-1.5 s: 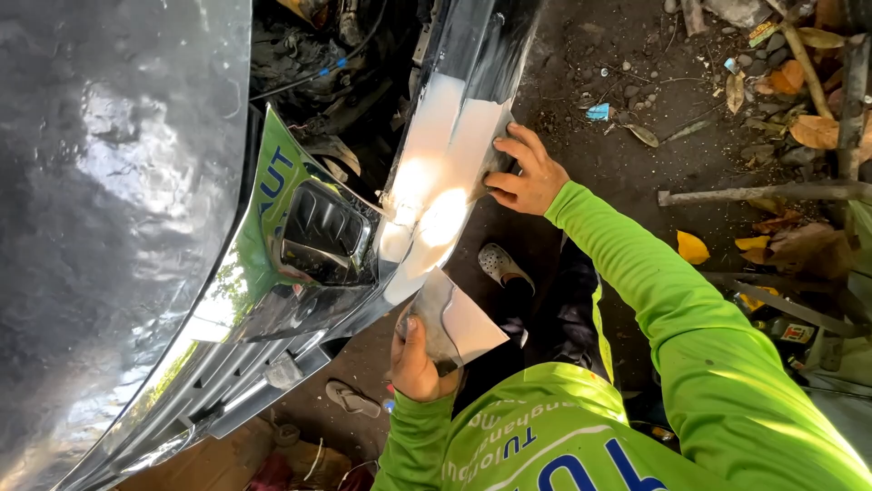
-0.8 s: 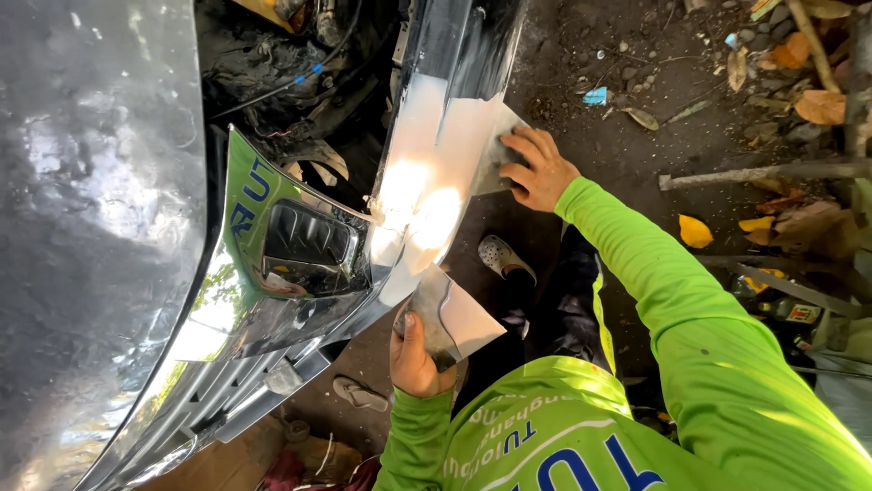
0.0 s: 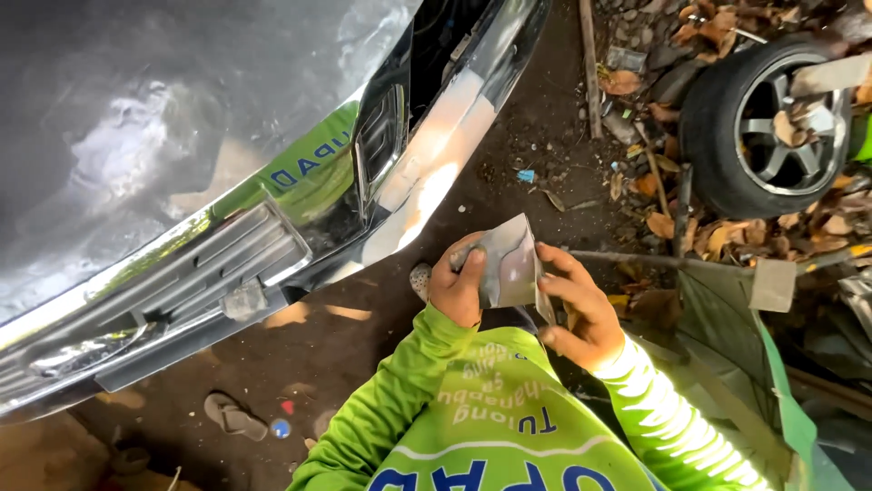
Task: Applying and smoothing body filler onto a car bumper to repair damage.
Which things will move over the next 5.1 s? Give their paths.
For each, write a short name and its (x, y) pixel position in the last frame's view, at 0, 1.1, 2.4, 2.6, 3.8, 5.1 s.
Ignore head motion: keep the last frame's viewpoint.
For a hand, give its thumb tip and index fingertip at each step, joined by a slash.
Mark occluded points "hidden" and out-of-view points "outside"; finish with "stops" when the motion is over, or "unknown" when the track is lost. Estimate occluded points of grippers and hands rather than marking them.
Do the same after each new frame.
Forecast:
metal filler spreader: (501, 263) (655, 239) (443, 207) (458, 211) (465, 183) (450, 181)
metal filler spreader: (544, 291) (722, 279) (575, 143) (547, 76) (479, 28) (433, 6)
left hand: (478, 253)/(489, 238) (638, 240)/(642, 218) (403, 206)/(399, 187) (418, 213)/(419, 204) (437, 176)/(439, 173) (423, 176)/(424, 175)
right hand: (542, 334)/(542, 287) (704, 338)/(723, 302) (584, 184)/(573, 157) (542, 140)/(527, 105) (490, 80)/(469, 56) (454, 39)/(434, 15)

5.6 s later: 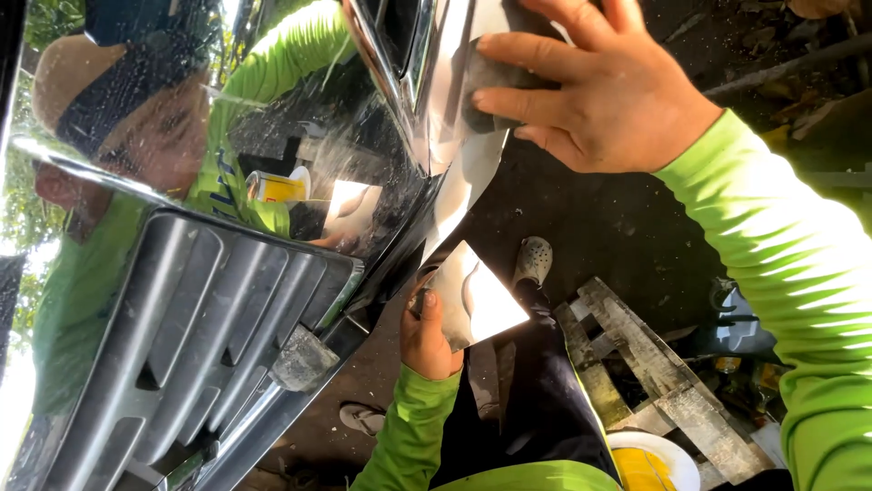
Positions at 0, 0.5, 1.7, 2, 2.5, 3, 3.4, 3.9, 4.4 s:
metal filler spreader: (471, 296) (469, 299) (485, 302) (490, 304) (510, 305) (642, 288) (786, 330) (694, 299) (716, 325)
metal filler spreader: (501, 65) (522, 81) (558, 62) (588, 60) (667, 98) (749, 287) (823, 333) (809, 337) outside
left hand: (431, 294)/(448, 268) (427, 295)/(445, 266) (446, 295)/(463, 269) (449, 294)/(468, 269) (471, 295)/(491, 270) (581, 266)/(597, 235) (743, 339)/(780, 309) (657, 268)/(673, 241) (664, 291)/(689, 277)
right hand: (528, 129)/(492, 104) (528, 154)/(491, 126) (563, 130)/(526, 84) (587, 130)/(554, 85) (641, 192)/(627, 139) (717, 363)/(725, 308) (726, 397)/(731, 355) (779, 418)/(793, 367) outside

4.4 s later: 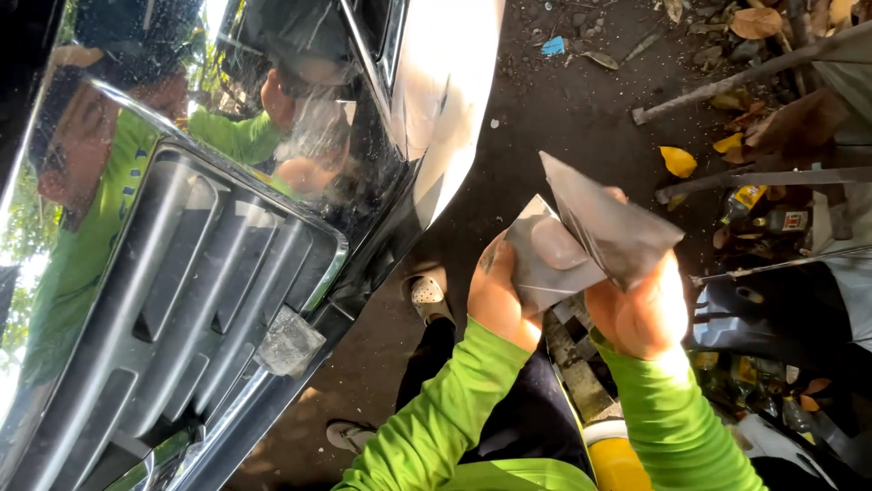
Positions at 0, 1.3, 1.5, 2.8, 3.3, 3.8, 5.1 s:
metal filler spreader: (548, 256) (524, 215) (558, 212) (368, 285) (401, 308) (407, 299) (421, 299)
metal filler spreader: (609, 221) (580, 266) (621, 269) (505, 234) (428, 127) (414, 144) (389, 101)
left hand: (500, 244)/(518, 228) (481, 209)/(492, 191) (502, 207)/(502, 185) (310, 304)/(304, 260) (347, 308)/(361, 277) (355, 302)/(376, 274) (368, 302)/(388, 276)
right hand: (669, 277)/(623, 191) (621, 289)/(575, 241) (659, 298)/(616, 256) (542, 246)/(500, 216) (441, 197)/(413, 161) (426, 208)/(399, 170) (422, 163)/(381, 133)

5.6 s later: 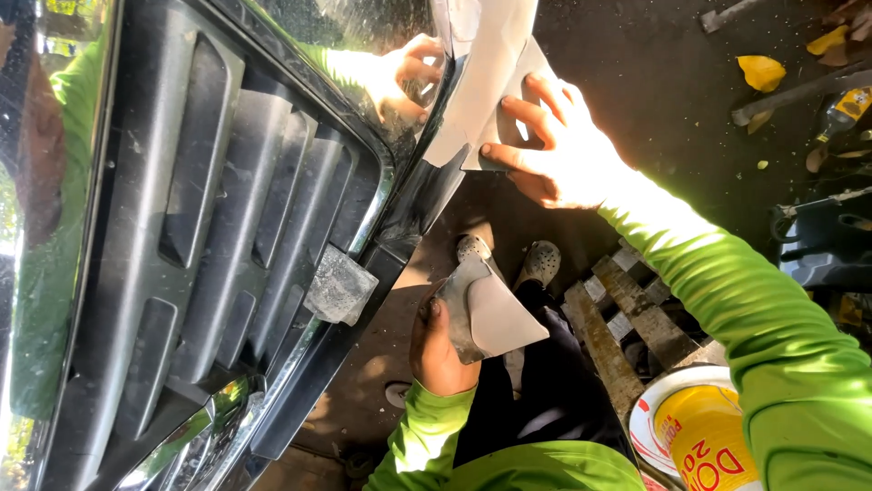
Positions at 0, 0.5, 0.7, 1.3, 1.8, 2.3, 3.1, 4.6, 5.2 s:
metal filler spreader: (488, 310) (508, 312) (511, 315) (508, 310) (532, 281) (587, 291) (471, 362) (642, 301) (515, 378)
metal filler spreader: (515, 112) (506, 148) (509, 138) (550, 173) (600, 279) (635, 290) (528, 207) (658, 409) (564, 252)
left hand: (434, 304)/(458, 273) (452, 300)/(482, 274) (457, 302)/(484, 277) (451, 300)/(475, 273) (479, 269)/(488, 240) (571, 305)/(580, 274) (423, 364)/(432, 335) (603, 268)/(624, 258) (472, 362)/(490, 337)
right hand: (516, 171)/(485, 150) (499, 218)/(470, 188) (501, 209)/(471, 183) (544, 228)/(524, 200) (599, 349)/(578, 294) (600, 368)/(576, 322) (506, 265)/(485, 249) (653, 476)/(670, 485) (531, 312)/(515, 281)

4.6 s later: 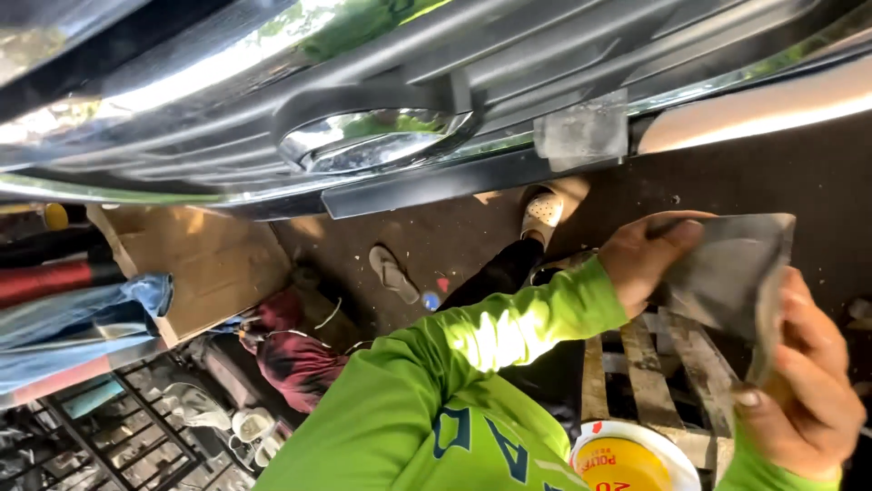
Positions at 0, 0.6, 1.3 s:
metal filler spreader: (722, 266) (589, 307) (544, 314)
metal filler spreader: (773, 300) (671, 199) (600, 163)
left hand: (694, 229)/(713, 228) (554, 281)/(571, 268) (511, 290)/(525, 276)
right hand: (736, 381)/(789, 345) (613, 256)/(618, 216) (559, 212)/(546, 184)

